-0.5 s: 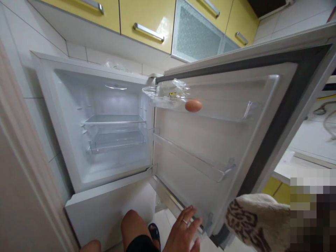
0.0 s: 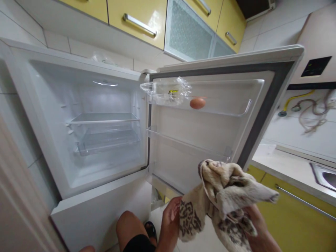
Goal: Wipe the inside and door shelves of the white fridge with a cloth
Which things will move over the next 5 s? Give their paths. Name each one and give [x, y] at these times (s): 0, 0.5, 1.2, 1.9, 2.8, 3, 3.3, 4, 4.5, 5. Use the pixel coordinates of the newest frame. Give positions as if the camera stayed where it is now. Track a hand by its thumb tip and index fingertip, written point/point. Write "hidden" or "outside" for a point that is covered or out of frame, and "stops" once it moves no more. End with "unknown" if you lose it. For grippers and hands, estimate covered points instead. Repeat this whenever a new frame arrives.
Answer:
cream and brown patterned cloth: [223, 198] [191, 206] [166, 203] [159, 196] [186, 212] [195, 198] [184, 177] [165, 182] [169, 186] [182, 186]
left hand: [182, 205]/[185, 200] [181, 216]/[171, 195] [165, 202]/[154, 190] [165, 222]/[153, 204] [175, 209]/[169, 191] [173, 211]/[168, 195] [165, 203]/[163, 194] [149, 187]/[150, 180] [151, 188]/[154, 173] [151, 187]/[154, 172]

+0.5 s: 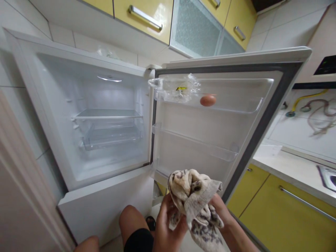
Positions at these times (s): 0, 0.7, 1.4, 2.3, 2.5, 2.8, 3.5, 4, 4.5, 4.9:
cream and brown patterned cloth: [195, 203] [170, 199] [163, 192] [190, 209] [199, 195] [187, 175] [168, 179] [171, 183] [185, 184] [201, 185]
left hand: [185, 212]/[175, 192] [169, 198]/[158, 186] [169, 218]/[157, 199] [179, 205]/[173, 187] [177, 208]/[172, 191] [168, 199]/[166, 191] [152, 183]/[153, 176] [154, 184]/[157, 169] [154, 183]/[157, 169] [156, 182]/[157, 169]
right hand: [201, 192]/[196, 188] [181, 195]/[177, 180] [165, 222]/[172, 187] [191, 189]/[189, 184] [201, 180]/[202, 175] [194, 167]/[185, 158] [164, 169]/[163, 169] [160, 176]/[157, 173] unknown

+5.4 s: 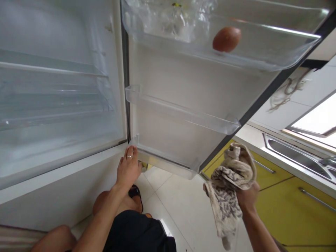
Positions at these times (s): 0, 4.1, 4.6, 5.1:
cream and brown patterned cloth: [230, 188] [127, 200] [168, 168] [217, 130]
white upper fridge door: [192, 91] hidden [201, 95] [198, 97]
right hand: [230, 174]/[232, 174] [128, 165]/[125, 157] unknown

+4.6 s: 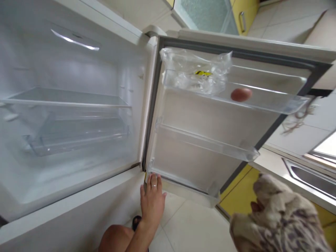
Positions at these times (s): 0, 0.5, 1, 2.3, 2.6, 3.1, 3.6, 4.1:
cream and brown patterned cloth: [192, 203] [241, 163] [165, 148] [321, 202] [313, 210] [266, 232] [266, 181] [202, 159]
white upper fridge door: [215, 122] [213, 124] [220, 126] [204, 125] [203, 128] [205, 131] [207, 134] [211, 132]
left hand: [160, 192]/[160, 176] [156, 193]/[158, 176] [159, 195]/[159, 179] [154, 192]/[154, 176] [151, 193]/[155, 176] [151, 194]/[157, 176] [155, 192]/[160, 176] [160, 195]/[164, 175]

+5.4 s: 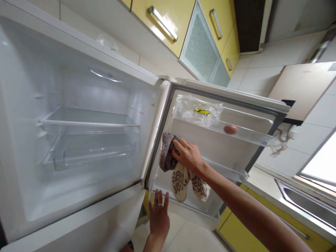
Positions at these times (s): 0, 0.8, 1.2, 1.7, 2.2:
cream and brown patterned cloth: [180, 172] [216, 170] [264, 184] [257, 174] [234, 172]
white upper fridge door: [210, 150] [198, 156] [200, 157] [202, 161] [203, 164]
left hand: [161, 214]/[166, 194] [158, 214]/[164, 192] [157, 215]/[164, 192] stops
right hand: [173, 149]/[172, 146] [222, 143]/[219, 135] [285, 159]/[282, 152] [281, 152]/[281, 144] [236, 150]/[232, 140]

